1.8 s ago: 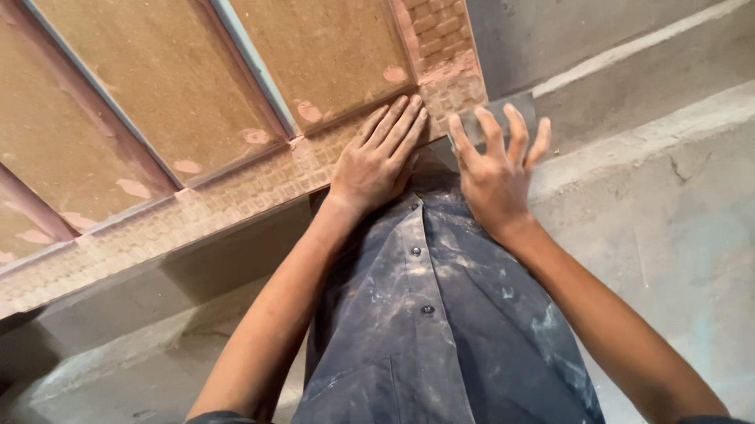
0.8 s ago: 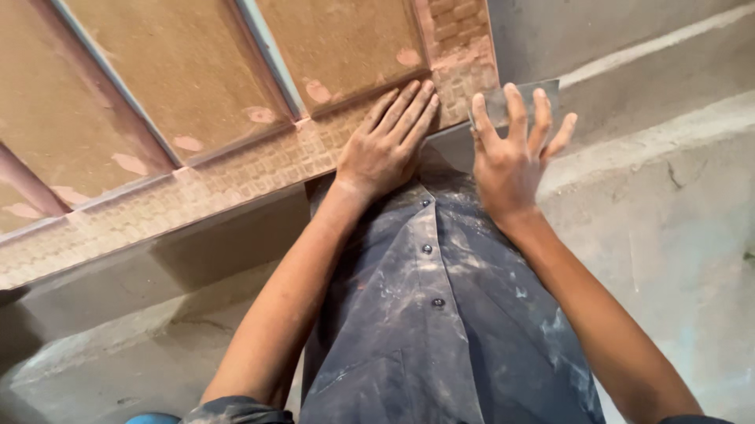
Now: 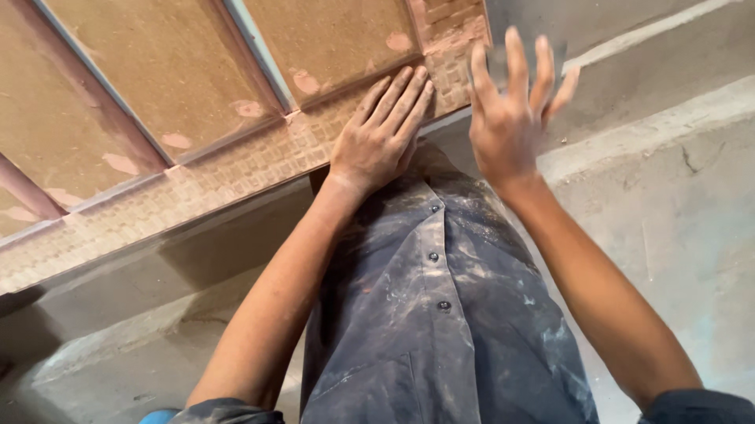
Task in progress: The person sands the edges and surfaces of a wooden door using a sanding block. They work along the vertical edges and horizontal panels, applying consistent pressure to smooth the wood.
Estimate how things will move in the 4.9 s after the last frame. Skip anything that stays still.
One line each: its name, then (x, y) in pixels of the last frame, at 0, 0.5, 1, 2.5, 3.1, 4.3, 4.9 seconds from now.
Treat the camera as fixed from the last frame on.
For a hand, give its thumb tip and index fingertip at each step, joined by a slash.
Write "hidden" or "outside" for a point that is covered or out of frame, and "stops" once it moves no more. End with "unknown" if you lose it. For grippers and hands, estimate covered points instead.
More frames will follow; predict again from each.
small grey sandpaper piece: (519, 64) (530, 62) (506, 98) (500, 62) (445, 40) (401, 67) outside
left hand: (418, 127)/(429, 83) (417, 124)/(429, 82) (419, 125)/(431, 79) (411, 129)/(428, 80) (407, 132)/(423, 81) (373, 63)/(377, 57) outside
right hand: (477, 96)/(475, 67) (483, 88)/(490, 50) (463, 115)/(456, 88) (460, 86)/(451, 60) (443, 64)/(443, 43) (507, 86)/(494, 80) (531, 46)/(520, 32)

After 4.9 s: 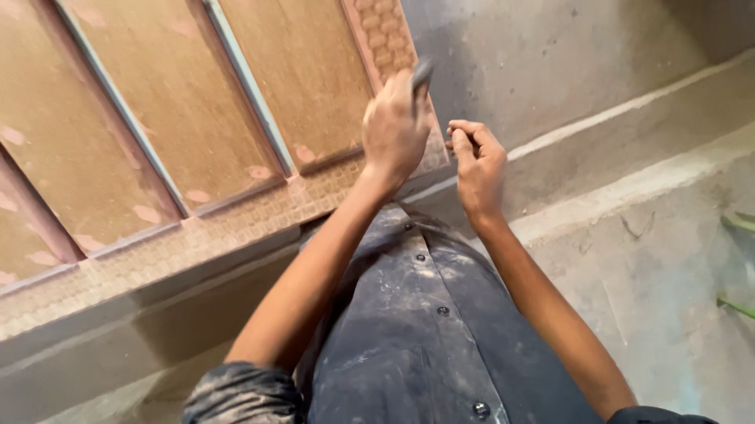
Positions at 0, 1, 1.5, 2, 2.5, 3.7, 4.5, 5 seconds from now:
small grey sandpaper piece: (420, 78) (397, 44) (410, 80) (426, 89) (430, 114) (439, 116) (409, 121) (411, 122)
left hand: (420, 92)/(418, 85) (394, 138)/(349, 136) (486, 141)/(433, 146) (453, 153)/(409, 156) (455, 160)/(408, 158) (475, 154)/(427, 162) stops
right hand: (456, 136)/(449, 128) (394, 40)/(381, 37) (443, 74)/(412, 87) (463, 90)/(417, 100) (465, 108)/(427, 128) (462, 127)/(422, 127) (464, 109)/(414, 135) (454, 125)/(408, 141)

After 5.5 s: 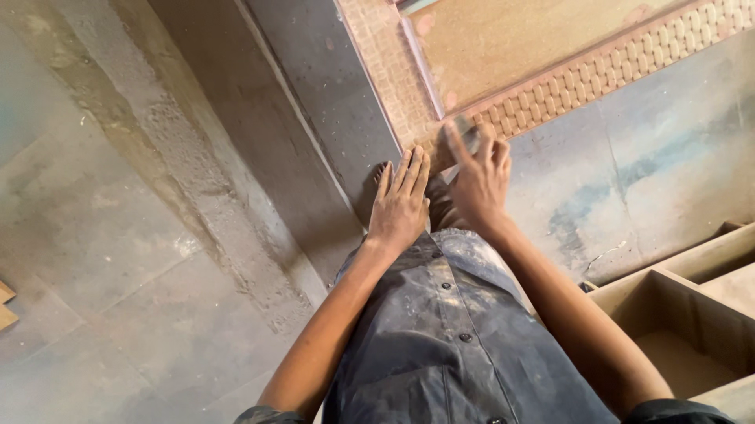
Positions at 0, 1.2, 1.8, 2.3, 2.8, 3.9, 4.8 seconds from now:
small grey sandpaper piece: (462, 133) (463, 133) (472, 142) (472, 133) (464, 154) (490, 133) (470, 157)
right hand: (446, 178)/(447, 130) (460, 179)/(451, 136) (472, 173)/(456, 140) (472, 165)/(458, 129) (463, 183)/(451, 150) (475, 164)/(467, 136) (473, 185)/(459, 151)

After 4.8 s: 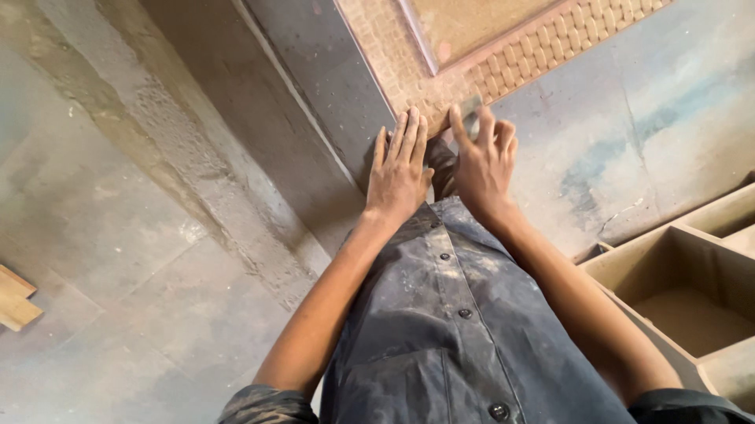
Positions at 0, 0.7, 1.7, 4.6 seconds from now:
small grey sandpaper piece: (468, 115) (504, 141) (457, 127) hidden
left hand: (432, 171)/(422, 116) (433, 172)/(423, 116) (432, 170)/(421, 114) (456, 68)/(451, 71)
right hand: (473, 146)/(455, 109) (501, 169)/(481, 131) (467, 157)/(448, 119) outside

